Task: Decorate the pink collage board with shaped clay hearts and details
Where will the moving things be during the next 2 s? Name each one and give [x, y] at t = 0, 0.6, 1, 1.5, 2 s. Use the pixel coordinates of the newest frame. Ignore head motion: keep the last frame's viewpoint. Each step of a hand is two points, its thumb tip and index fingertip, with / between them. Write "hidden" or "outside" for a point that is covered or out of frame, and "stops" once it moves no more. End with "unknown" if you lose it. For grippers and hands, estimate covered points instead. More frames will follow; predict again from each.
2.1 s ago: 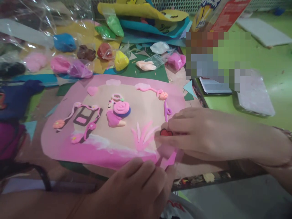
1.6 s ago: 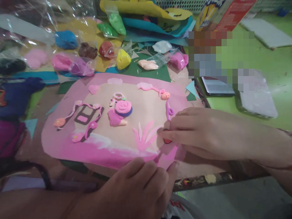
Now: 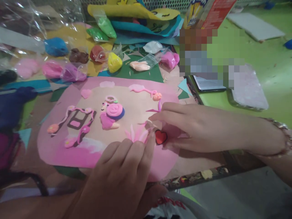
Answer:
thin pink clay strip: [153, 111] [147, 116] [147, 117] [148, 114] [149, 113]
left hand: [165, 182]/[152, 142] [160, 176]/[152, 143] [164, 176]/[151, 143] [162, 179]/[154, 141] [163, 184]/[151, 152]
right hand: [168, 141]/[158, 133] [155, 144]/[147, 127] [155, 143]/[146, 126] [156, 141]/[143, 122] [163, 142]/[144, 120]

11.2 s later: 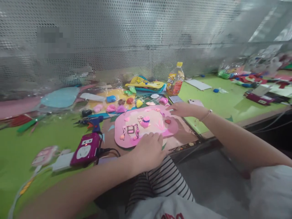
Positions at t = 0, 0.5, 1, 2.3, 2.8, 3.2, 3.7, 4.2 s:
pink collage board: [145, 125] [145, 127] [139, 130] [147, 127] stops
left hand: [168, 151]/[161, 142] [137, 120]/[134, 117] [128, 116]/[126, 113] [128, 113]/[123, 119] [127, 112]/[127, 116] [127, 111]/[127, 114] [128, 113]/[126, 119] [127, 108]/[128, 109]
right hand: [171, 112]/[166, 112] [164, 123]/[165, 120] [166, 123]/[164, 120] [160, 104]/[150, 102] [159, 104]/[151, 105] [158, 101]/[151, 100] [160, 100]/[154, 100] [160, 103]/[157, 104]

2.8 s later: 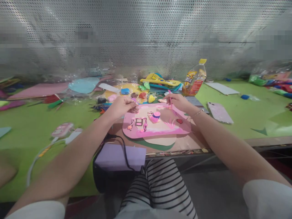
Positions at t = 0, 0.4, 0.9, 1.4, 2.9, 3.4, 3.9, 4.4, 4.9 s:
thin pink clay strip: [170, 99] [171, 97] [173, 94] hidden [175, 110] stops
small dark clay piece: [136, 104] [136, 102] [137, 103] [136, 102] hidden hidden hidden [144, 109] hidden
left hand: [138, 104]/[137, 107] [139, 102]/[138, 105] [139, 104]/[136, 109] [138, 98]/[140, 100] [144, 99]/[151, 100] [135, 97]/[144, 97] [128, 96]/[138, 97] [126, 99]/[145, 99] [119, 95]/[132, 93]
right hand: [172, 101]/[164, 101] [171, 98]/[164, 96] [174, 97]/[167, 97] [174, 100]/[170, 101] [127, 114]/[119, 99] [129, 110]/[125, 94] [128, 112]/[123, 95] [145, 84]/[140, 73] [106, 90]/[99, 70]

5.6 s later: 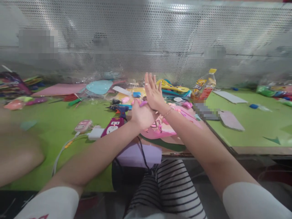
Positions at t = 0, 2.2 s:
left hand: [139, 98]/[154, 94] [144, 100]/[147, 101]

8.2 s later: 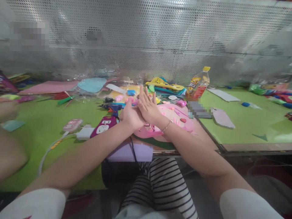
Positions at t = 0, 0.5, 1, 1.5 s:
left hand: [137, 94]/[146, 95] [137, 95]/[144, 96] [140, 96]/[148, 97] [136, 96]/[153, 94]
right hand: [133, 107]/[133, 94] [131, 108]/[129, 95] [132, 105]/[131, 90] [144, 94]/[149, 84]

